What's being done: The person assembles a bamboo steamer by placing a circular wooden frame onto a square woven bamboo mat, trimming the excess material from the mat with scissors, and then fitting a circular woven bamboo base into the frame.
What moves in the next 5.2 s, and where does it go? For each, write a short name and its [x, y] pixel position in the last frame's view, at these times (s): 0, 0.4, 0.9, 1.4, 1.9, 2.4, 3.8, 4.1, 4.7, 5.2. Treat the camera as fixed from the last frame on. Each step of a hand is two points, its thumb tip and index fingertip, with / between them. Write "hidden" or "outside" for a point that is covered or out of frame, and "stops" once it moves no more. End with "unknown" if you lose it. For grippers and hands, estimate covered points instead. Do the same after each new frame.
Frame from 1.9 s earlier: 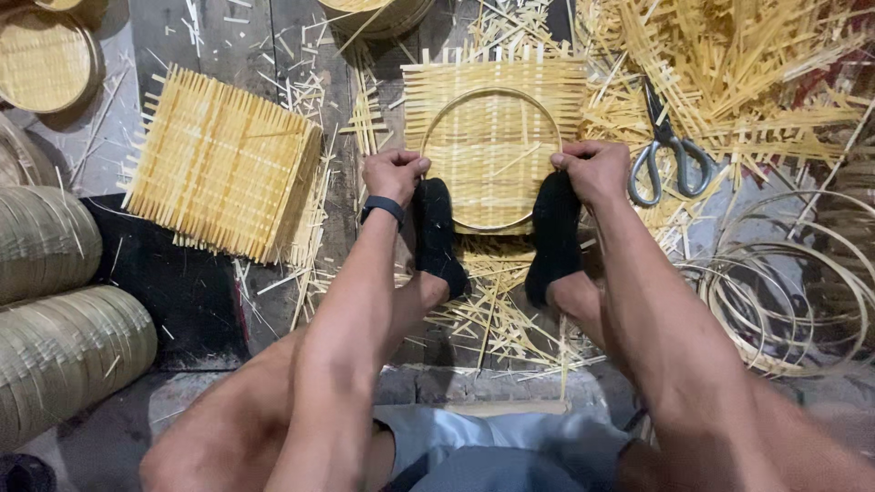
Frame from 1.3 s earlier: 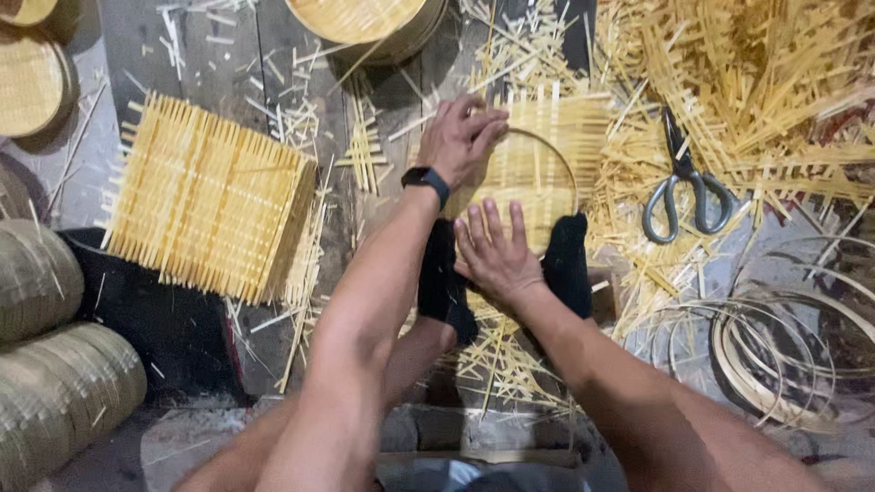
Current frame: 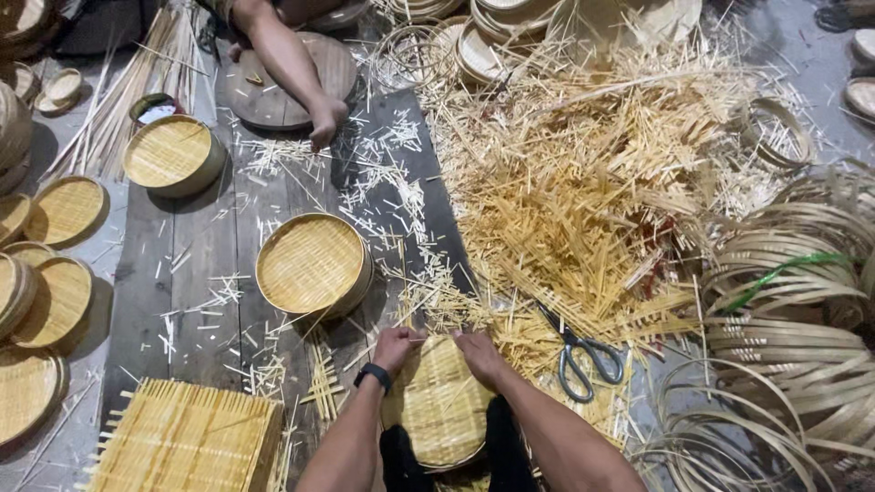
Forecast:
thin bamboo hoop: [437, 402] [449, 379] [455, 376] [441, 397] [427, 414] [436, 378] [440, 383] [442, 384] stops
woven bamboo mat: [437, 402] [450, 379] [457, 379] [443, 400] [429, 415] [438, 378] [441, 382] [443, 384] stops
round wooden mold with handle: hidden hidden hidden [439, 394] [428, 409] [438, 375] [442, 384] [445, 386] stops
large metal scissors: [570, 340] [570, 340] [570, 340] [570, 340] [561, 348] [551, 377] [539, 387] [513, 375] [498, 356] [506, 353]
left hand: [424, 334]/[416, 349] [413, 313]/[407, 341] [444, 340]/[428, 334] [438, 444]/[432, 417] [455, 416]/[402, 358] [456, 412]/[440, 340] [477, 388]/[429, 347] [482, 389]/[432, 346] [478, 407]/[448, 350] [470, 419]/[457, 355]
right hand: [456, 330]/[466, 352] [479, 310]/[479, 329] [643, 327]/[654, 331] [580, 375]/[588, 369] [568, 390]/[574, 368] [543, 397]/[562, 387] [537, 399]/[548, 380] [518, 395]/[540, 394] [509, 372]/[532, 365] [524, 366]/[536, 363]

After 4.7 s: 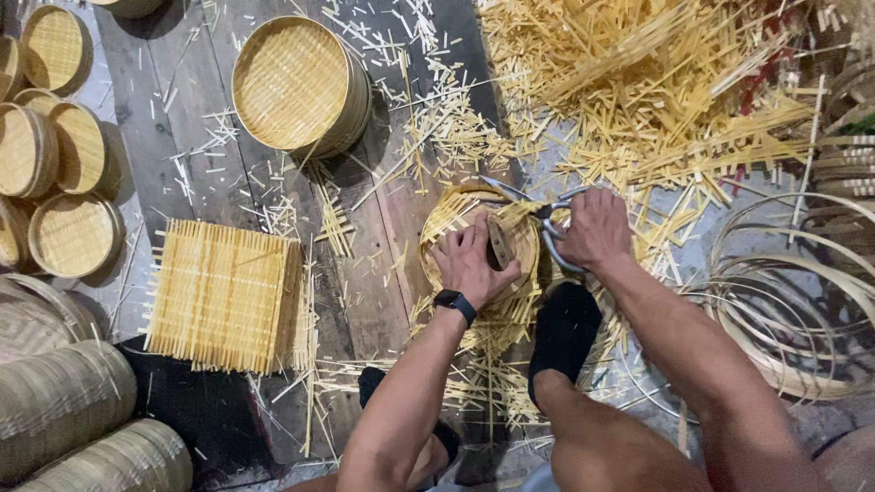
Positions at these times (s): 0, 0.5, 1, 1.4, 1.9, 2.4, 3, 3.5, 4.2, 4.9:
thin bamboo hoop: [480, 246] [478, 248] [481, 254] [476, 257] [474, 261] [466, 263] [463, 263] [465, 262] [463, 265] [472, 264]
woven bamboo mat: [480, 246] [478, 248] [481, 254] [476, 257] [474, 261] [466, 263] [463, 263] [465, 262] [463, 265] [472, 264]
round wooden mold with handle: [483, 247] [481, 249] [484, 255] [476, 255] [476, 260] [467, 261] stops
large metal scissors: [544, 212] [557, 208] [561, 214] [564, 216] [538, 212] [523, 216] [535, 225] [530, 222] [532, 223] [608, 180]
left hand: [515, 269]/[481, 210] [506, 281]/[488, 215] [496, 287]/[474, 213] [501, 283]/[468, 218] [487, 294]/[481, 224] [463, 288]/[482, 234] [494, 279]/[469, 226] [484, 301]/[492, 248] [493, 291]/[470, 232] [457, 212]/[444, 199]
right hand: [557, 230]/[588, 220] [577, 222]/[595, 218] [575, 224]/[597, 218] [570, 234]/[595, 219] [549, 228]/[578, 225] [542, 227]/[564, 214] [554, 240]/[579, 234] [554, 233]/[578, 228] [556, 230]/[578, 219] [582, 224]/[594, 213]

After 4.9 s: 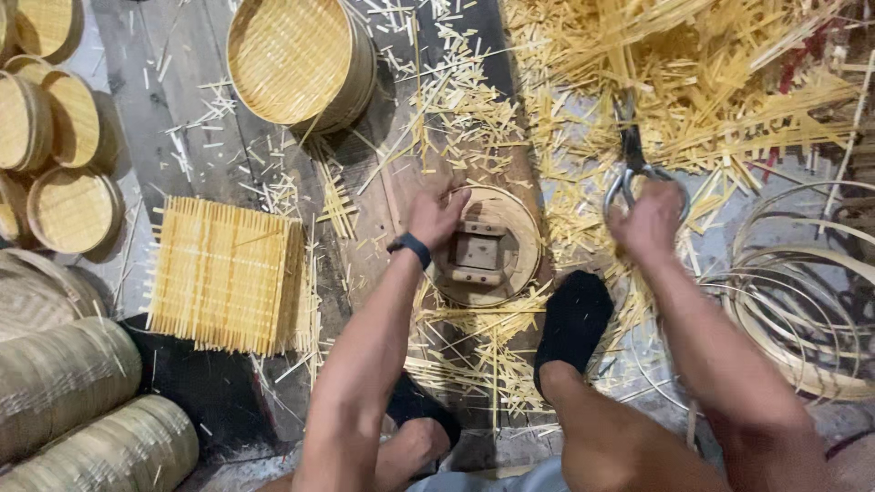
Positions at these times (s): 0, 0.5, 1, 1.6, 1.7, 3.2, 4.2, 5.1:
thin bamboo hoop: [485, 246] [498, 252] [494, 254] [495, 241] [494, 237] [445, 230] [300, 53] [306, 43]
woven bamboo mat: [485, 246] [498, 252] [494, 254] [494, 241] [494, 237] [445, 230] [299, 53] [306, 44]
round wooden mold with handle: [483, 247] [497, 255] [494, 256] [494, 241] [494, 238] [607, 238] [588, 239] [477, 218]
large metal scissors: [633, 159] [647, 148] stops
left hand: [471, 192]/[458, 178] [504, 190]/[495, 190] [442, 240]/[434, 239] [464, 274]/[473, 271] [467, 279]/[470, 274] [454, 224]/[438, 221] [330, 110]/[336, 98] [403, 228]/[394, 216]
right hand: [604, 205]/[617, 193] [543, 232]/[555, 242] [546, 252]/[553, 256] [540, 263]/[542, 270] [539, 260]/[543, 269] [628, 274]/[638, 215] [616, 266]/[620, 218] [527, 219]/[515, 221]

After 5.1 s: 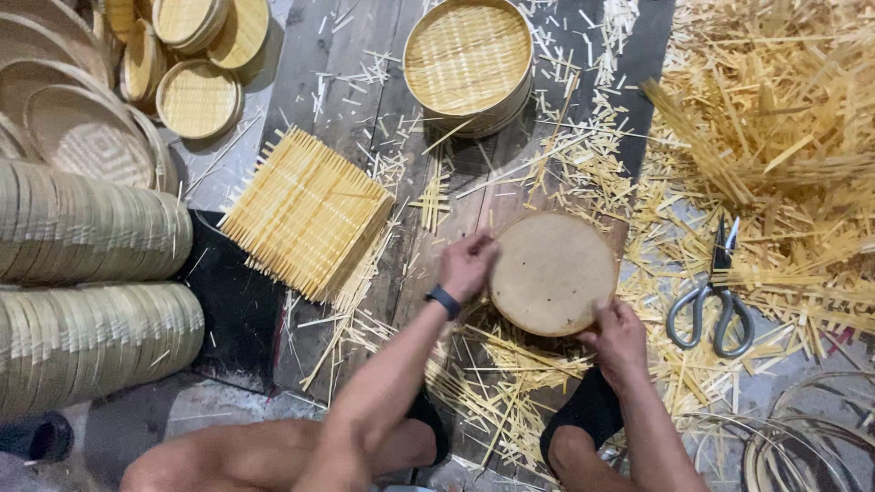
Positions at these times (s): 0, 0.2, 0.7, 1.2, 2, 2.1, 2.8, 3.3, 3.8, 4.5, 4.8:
woven bamboo mat: [304, 213] [304, 213] [312, 207] [333, 209] [554, 276] [557, 274] [573, 273] [584, 278] stops
bunch of wide bamboo hoops: [809, 451] [809, 451] [809, 451] [809, 451] [809, 451] [809, 451] [809, 451] outside outside outside outside
left hand: [482, 249]/[476, 234] [368, 231]/[349, 211] [342, 251]/[340, 234] [371, 283]/[349, 240] [506, 345]/[533, 322] [515, 318]/[518, 287] [500, 262]/[483, 244] [461, 235]/[443, 217] [440, 233]/[428, 219] [434, 237]/[426, 224] [498, 251]/[498, 240]
right hand: [611, 299]/[591, 294] [604, 323]/[590, 328] [620, 332]/[604, 336] [619, 334]/[602, 334] [614, 306]/[619, 300] [615, 308]/[618, 304] [873, 429]/outside outside outside outside outside

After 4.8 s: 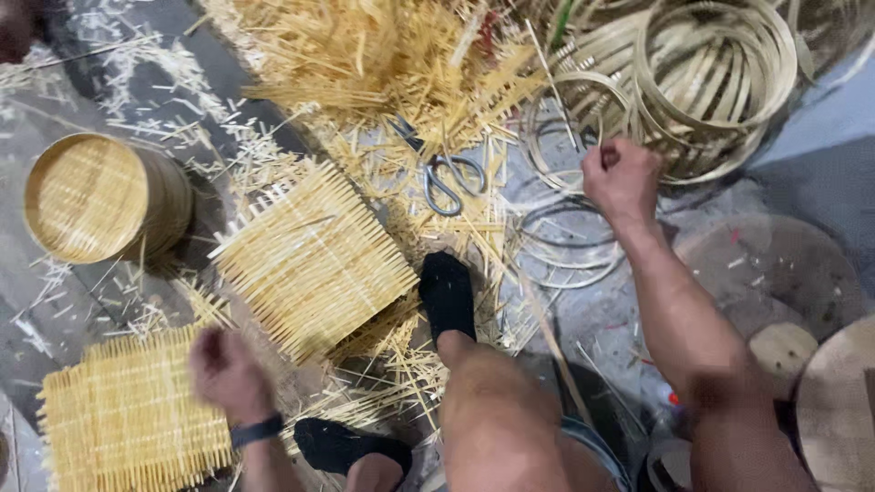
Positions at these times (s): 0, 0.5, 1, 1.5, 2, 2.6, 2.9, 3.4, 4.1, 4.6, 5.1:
thin bamboo hoop: [574, 184] [369, 221] [392, 373] [279, 300] [316, 307] [300, 281] [301, 277] [338, 282] [338, 278] [344, 277] [330, 279]
left hand: [234, 328]/[225, 322] [282, 267]/[300, 240] [216, 307]/[286, 348] [111, 337]/[164, 322] [158, 304]/[184, 338] [187, 318]/[214, 333] [206, 328]/[217, 318] [287, 323]/[279, 320] [293, 320]/[284, 323] [294, 320]/[289, 321] [279, 254]/[267, 244]
right hand: [592, 153]/[595, 158] [423, 217]/[434, 189] [293, 341]/[291, 326] [245, 206]/[258, 211] [309, 203]/[332, 240] [350, 199]/[366, 237] [358, 233]/[355, 217] [375, 242]/[374, 231] [373, 240]/[375, 232] [381, 241]/[383, 233] [335, 354]/[305, 307]

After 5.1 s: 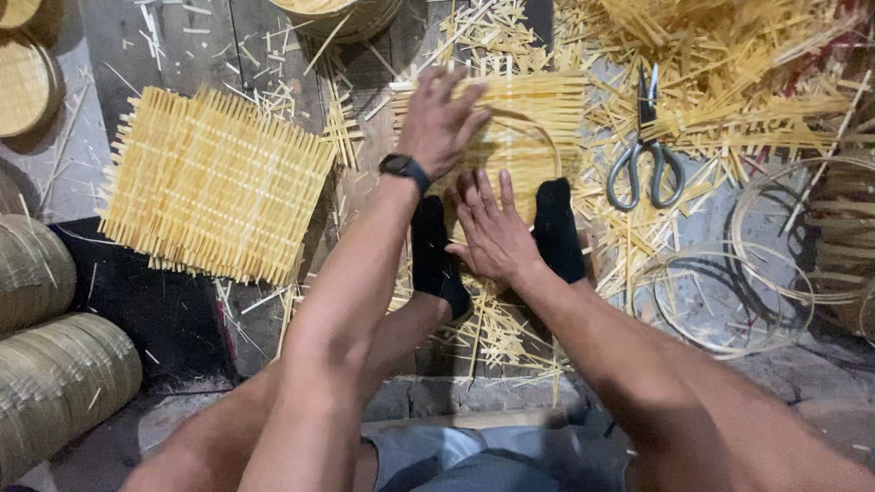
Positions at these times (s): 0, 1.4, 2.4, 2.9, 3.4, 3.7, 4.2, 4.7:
round wooden mold with handle: hidden hidden [491, 201] [487, 219] [504, 221] [500, 225] stops
large metal scissors: [645, 137] [645, 137] [626, 230] [548, 195] [572, 194] [561, 198] [566, 193] [568, 193]
woven bamboo mat: [492, 153] [527, 155] [510, 199] [505, 219] [525, 220] stops
thin bamboo hoop: [495, 175] [508, 144] [487, 204] [484, 221] [500, 221] stops
left hand: [477, 115]/[472, 94] [507, 138]/[498, 98] [507, 236]/[508, 178] [515, 234]/[460, 171] [512, 253]/[503, 172] [502, 263]/[511, 180] [515, 251]/[500, 179] [503, 244]/[509, 176]
right hand: [450, 246]/[460, 185] [769, 169]/[779, 188] [609, 245]/[626, 252] [566, 217]/[592, 203] [589, 209]/[609, 202] [580, 209]/[601, 203] [588, 209]/[604, 202] [582, 205]/[611, 195]

